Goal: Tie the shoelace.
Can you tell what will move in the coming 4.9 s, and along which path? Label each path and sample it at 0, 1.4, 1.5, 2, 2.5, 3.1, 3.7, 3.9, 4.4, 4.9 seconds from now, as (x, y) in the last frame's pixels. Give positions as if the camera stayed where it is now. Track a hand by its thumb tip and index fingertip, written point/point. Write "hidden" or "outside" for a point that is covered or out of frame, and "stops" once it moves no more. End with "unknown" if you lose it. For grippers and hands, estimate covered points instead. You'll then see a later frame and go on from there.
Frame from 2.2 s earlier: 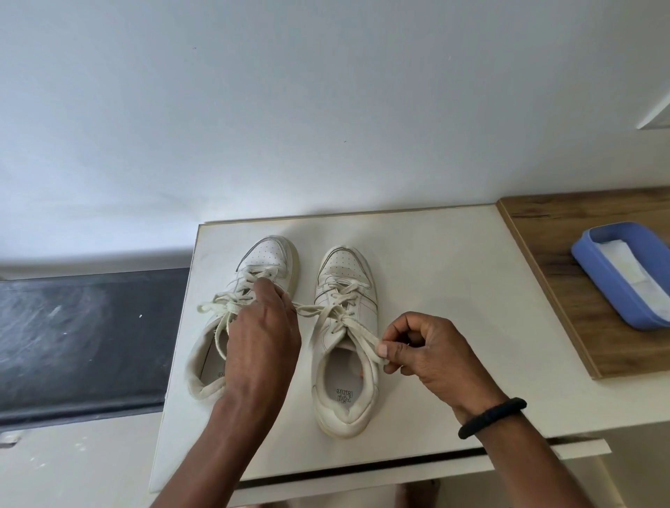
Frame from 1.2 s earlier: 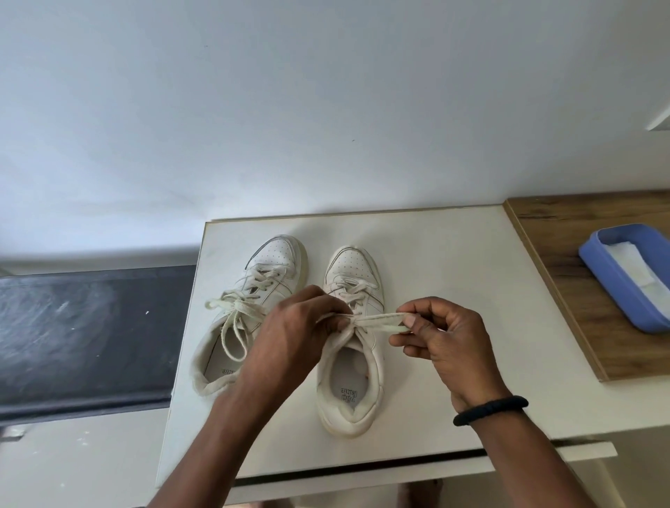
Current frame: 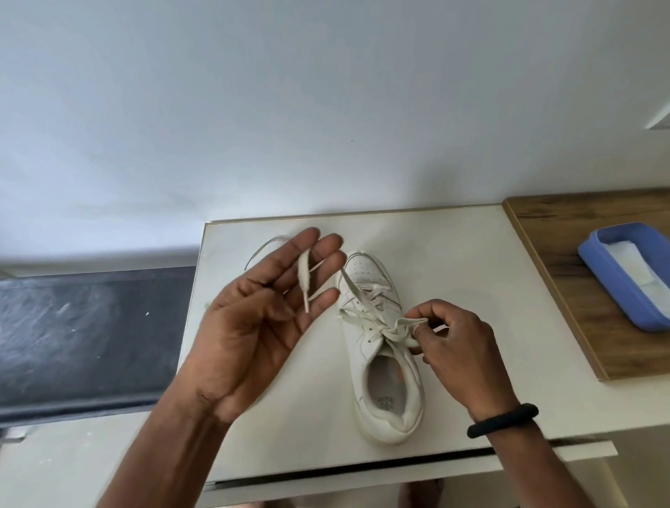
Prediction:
left hand: (295, 317)/(326, 247) (372, 326)/(370, 328) (366, 329)/(372, 324) (376, 339)/(368, 351) (379, 341)/(369, 354) (377, 340)/(369, 353) (372, 328)/(363, 343) (367, 331)/(370, 327) (363, 341)/(359, 348) (366, 329)/(360, 329)
right hand: (419, 323)/(405, 321) (390, 333)/(384, 329) (388, 331)/(382, 326) (385, 327)/(384, 325) (386, 324)/(388, 330) (390, 335)/(389, 333) (387, 327)/(384, 328) (388, 327)/(384, 327) (382, 326)/(384, 325) (383, 328)/(378, 330)

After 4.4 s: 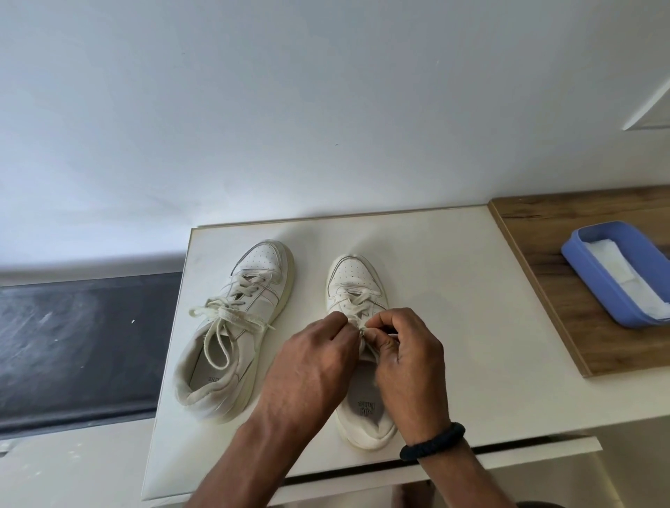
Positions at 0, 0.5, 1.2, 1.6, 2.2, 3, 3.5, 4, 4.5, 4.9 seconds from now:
left hand: (350, 345)/(346, 352) (353, 332)/(346, 332) (352, 330)/(340, 330) (355, 336)/(367, 308) (349, 329)/(354, 321) (352, 332)/(356, 329) (356, 327)/(362, 320) (359, 332)/(357, 324) (360, 338)/(361, 325) (358, 332)/(354, 326)
right hand: (369, 329)/(371, 327) (369, 330)/(364, 333) (383, 334)/(374, 332) (371, 328)/(359, 314) (368, 324)/(360, 315) (379, 325)/(355, 305) (373, 323)/(360, 307) (377, 324)/(373, 306) (369, 327)/(362, 322) (373, 328)/(369, 328)

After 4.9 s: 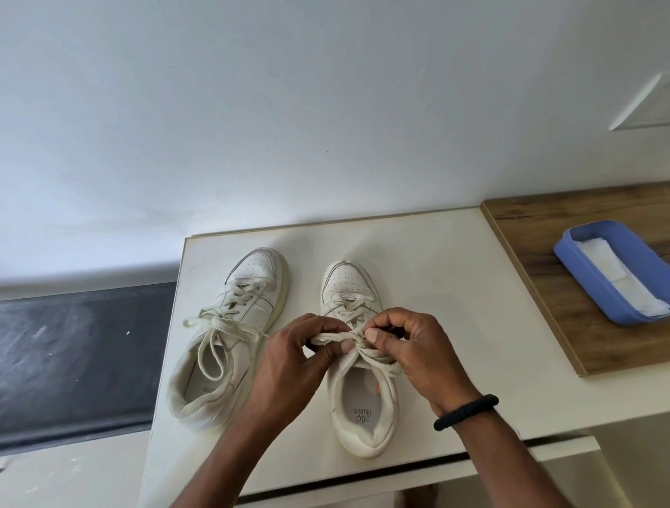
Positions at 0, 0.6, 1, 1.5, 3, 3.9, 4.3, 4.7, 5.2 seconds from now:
white lace-up sneaker: (357, 352) (357, 353) (357, 352) (363, 353) (358, 354) (357, 354) (353, 355) (350, 354) (328, 343)
white lace-up sneaker: (227, 335) (227, 335) (227, 335) (227, 335) (227, 335) (227, 335) (227, 335) (227, 335) (260, 354)
left hand: (352, 339)/(349, 332) (335, 333)/(343, 334) (321, 332)/(326, 337) (365, 343)/(376, 313) (349, 345)/(350, 339) (335, 350)/(337, 345) (324, 356)/(324, 340) (199, 373)/(188, 337) (241, 415)/(242, 346)
right hand: (368, 333)/(363, 333) (391, 336)/(390, 345) (413, 341)/(411, 352) (397, 336)/(391, 325) (376, 354)/(372, 351) (385, 339)/(375, 333) (388, 342)/(364, 330) (355, 379)/(371, 322) (350, 357)/(342, 305)

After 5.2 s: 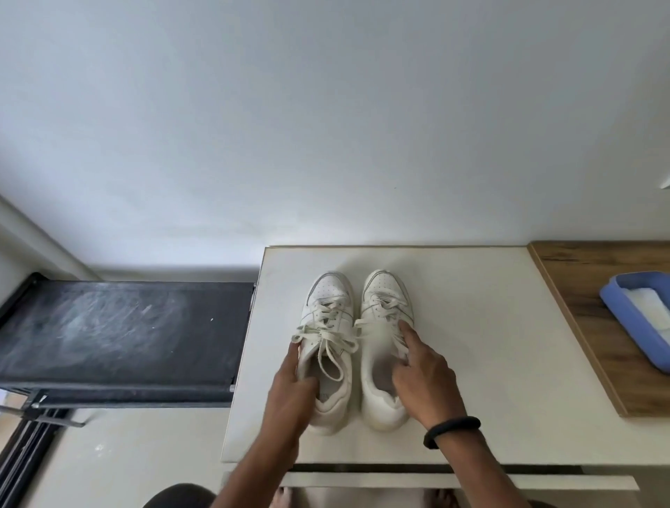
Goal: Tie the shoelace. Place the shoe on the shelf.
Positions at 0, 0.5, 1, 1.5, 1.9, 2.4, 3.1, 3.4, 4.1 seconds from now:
white lace-up sneaker: (384, 346) (376, 346) (377, 347) (377, 328) (373, 279) (270, 294) (45, 315) (80, 315) (106, 318)
white lace-up sneaker: (328, 347) (325, 347) (327, 347) (321, 326) (296, 276) (202, 293) outside (29, 323) (55, 326)
left hand: (310, 393)/(313, 339) (319, 389)/(322, 346) (316, 392)/(329, 355) (312, 370)/(317, 321) (283, 332)/(280, 263) (187, 353)/(201, 299) outside (0, 357)/(34, 326) (39, 351)/(30, 357)
right hand: (403, 359)/(398, 315) (394, 371)/(388, 319) (398, 382)/(390, 320) (387, 360)/(391, 307) (396, 335)/(399, 254) (285, 343)/(301, 252) (35, 349)/(68, 292) (67, 343)/(98, 299) (94, 339)/(121, 303)

